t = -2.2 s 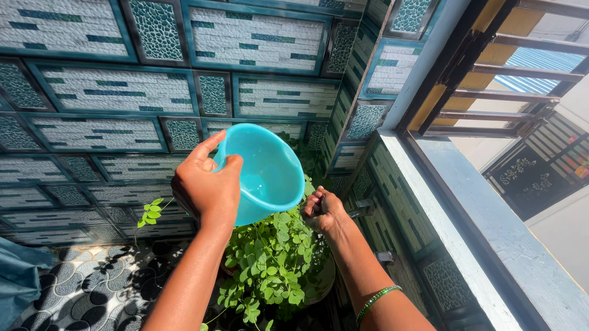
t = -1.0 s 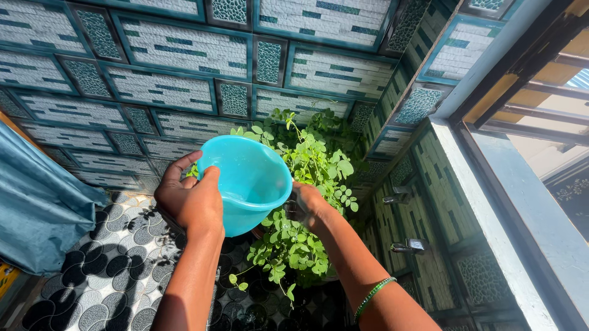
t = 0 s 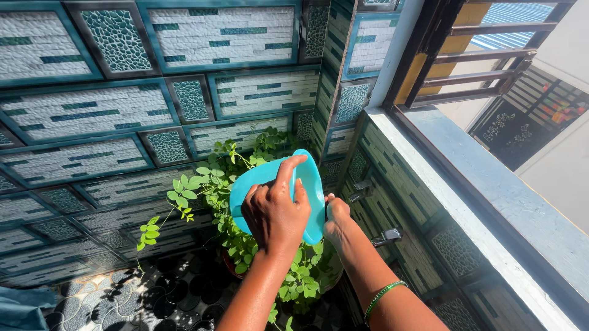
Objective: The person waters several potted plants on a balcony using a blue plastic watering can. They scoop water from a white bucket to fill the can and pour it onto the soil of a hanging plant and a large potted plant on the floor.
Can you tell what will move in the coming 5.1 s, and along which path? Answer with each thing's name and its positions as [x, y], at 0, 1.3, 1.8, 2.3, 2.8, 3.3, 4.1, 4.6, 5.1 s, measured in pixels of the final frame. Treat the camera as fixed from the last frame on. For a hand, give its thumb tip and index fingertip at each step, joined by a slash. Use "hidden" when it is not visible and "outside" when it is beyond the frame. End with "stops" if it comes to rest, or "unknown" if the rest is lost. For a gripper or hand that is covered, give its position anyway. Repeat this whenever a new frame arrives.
turquoise plastic mug: [281, 197] [302, 155] [227, 169] [184, 186] [202, 170] [167, 181] [171, 180] [173, 161] [171, 183]
left hand: [296, 182]/[298, 157] [281, 146]/[268, 132] [193, 168]/[161, 168] [144, 185]/[112, 183] [168, 173]/[145, 163] [138, 182]/[113, 166] [142, 171]/[121, 161] [145, 158]/[120, 148] [141, 180]/[116, 175]
right hand: [330, 194]/[324, 198] [320, 170]/[317, 174] [291, 118]/[285, 121] [238, 114]/[227, 115] [200, 219]/[183, 211] [166, 229]/[175, 230] [179, 156]/[182, 167] [177, 181]/[183, 187] [190, 124]/[195, 135]

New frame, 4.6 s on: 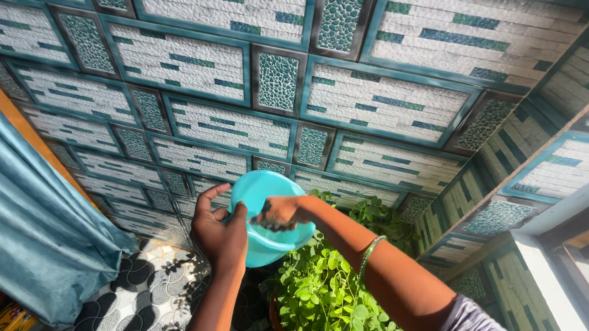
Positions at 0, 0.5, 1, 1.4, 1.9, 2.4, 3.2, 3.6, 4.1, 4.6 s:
turquoise plastic mug: [267, 217] [255, 234] [298, 215] [299, 220] [342, 218] [357, 209] [343, 209] [375, 207] [287, 204] [276, 201]
left hand: [243, 205]/[226, 187] [230, 221]/[212, 207] [272, 204]/[257, 188] [279, 205]/[265, 190] [324, 194]/[315, 178] [336, 188]/[333, 176] [325, 188]/[326, 183] [352, 184]/[353, 181] [266, 188]/[261, 182] [256, 185]/[252, 178]
right hand: [260, 220]/[262, 227] [294, 167]/[294, 178] [277, 248]/[268, 238] [337, 175]/[347, 192] [332, 198]/[333, 207] [325, 235]/[323, 234] [368, 184]/[360, 186] [328, 223]/[325, 220] [326, 152]/[338, 169] [291, 163]/[292, 176]

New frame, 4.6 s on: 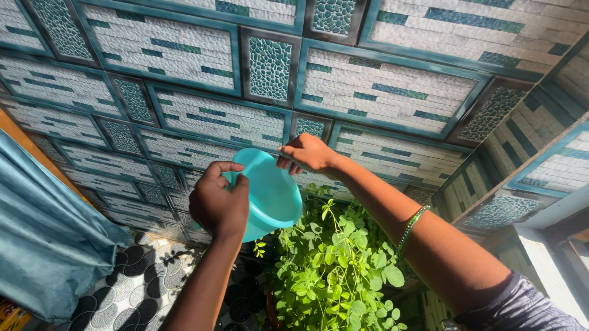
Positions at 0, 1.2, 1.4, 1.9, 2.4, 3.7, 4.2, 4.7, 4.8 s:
turquoise plastic mug: [263, 195] [222, 199] [219, 199] [260, 187] [270, 192] [317, 181] [348, 198] [366, 182] [353, 181]
left hand: [242, 178]/[237, 171] [200, 182]/[194, 175] [199, 182]/[193, 175] [237, 168]/[227, 157] [258, 177]/[238, 161] [312, 174]/[292, 147] [337, 175]/[323, 152] [347, 169]/[336, 139] [336, 168]/[322, 140]
right hand: [281, 154]/[282, 168] [274, 150]/[277, 167] [262, 146]/[265, 164] [244, 206]/[249, 203] [308, 147]/[318, 162] [351, 158]/[363, 172] [344, 173]/[343, 182] [337, 204]/[341, 208] [346, 183]/[361, 193]

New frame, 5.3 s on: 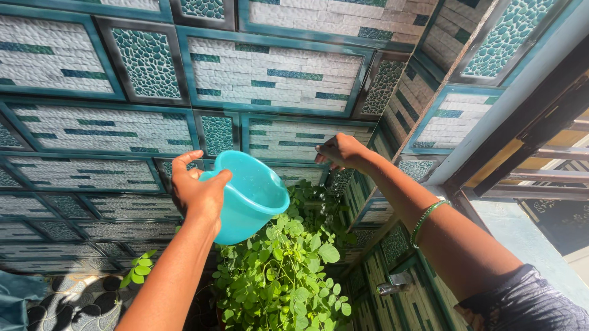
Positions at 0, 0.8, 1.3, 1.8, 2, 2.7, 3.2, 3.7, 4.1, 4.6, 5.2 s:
turquoise plastic mug: [244, 196] [231, 185] [174, 189] [199, 176] [190, 182] [197, 177] [202, 171] [208, 177] [259, 167] [250, 175] [259, 151]
left hand: [230, 176]/[198, 154] [224, 176]/[194, 139] [175, 184]/[139, 151] [194, 165]/[156, 131] [188, 174]/[150, 143] [216, 169]/[183, 142] [211, 170]/[175, 154] [213, 173]/[184, 156] [266, 166]/[243, 148] [258, 176]/[235, 156] [272, 162]/[258, 143]
right hand: [315, 148]/[316, 160] [226, 198]/[240, 203] [212, 153]/[214, 162] [191, 199]/[184, 197] [193, 205]/[203, 209] [220, 175]/[212, 168] [221, 183]/[235, 184] [259, 146]/[262, 162] [245, 176]/[239, 171] [265, 192]/[275, 193] [290, 168]/[279, 172]

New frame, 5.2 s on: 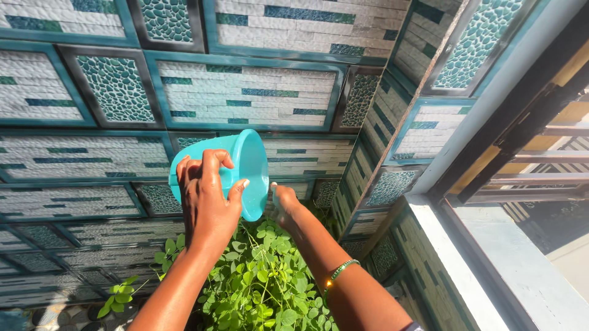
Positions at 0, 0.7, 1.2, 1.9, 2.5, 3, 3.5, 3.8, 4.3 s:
turquoise plastic mug: [228, 173] [245, 140] [236, 156] [266, 220] [330, 258] [358, 326] outside [329, 323] outside
left hand: [244, 183]/[227, 164] [266, 169]/[263, 157] [249, 178]/[234, 166] [244, 223]/[224, 212] [311, 284]/[294, 272] outside outside outside outside
right hand: [273, 183]/[262, 188] [289, 169]/[283, 167] [278, 168]/[269, 171] [303, 215]/[297, 196] [372, 254]/[365, 232] [399, 311]/[389, 288] [381, 330]/[378, 304] [364, 328]/[364, 309] outside

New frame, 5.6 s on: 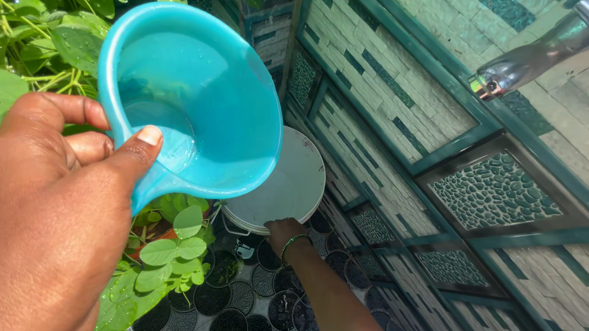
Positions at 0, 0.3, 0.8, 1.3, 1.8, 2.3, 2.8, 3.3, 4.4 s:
turquoise plastic mug: [189, 106] [195, 110] [309, 178] [328, 258] [295, 286] [292, 274] [301, 275] [289, 285] [319, 293]
white plastic bucket: [274, 184] [276, 192] [301, 254] [300, 268] [295, 248] [297, 262] [306, 280] [319, 297] [319, 326]
left hand: [149, 138]/[112, 121] [157, 145]/[120, 132] [286, 205]/[253, 192] [324, 287]/[293, 263] [299, 319]/[270, 302] [292, 303]/[268, 294] [291, 294]/[270, 293] [260, 314]/[225, 280] outside
right hand: [268, 240]/[269, 227] [280, 242]/[278, 242] [311, 310]/[310, 307] outside [319, 325]/[318, 324] outside [303, 329]/[309, 302] [310, 284]/[303, 286] [317, 316]/[323, 305]

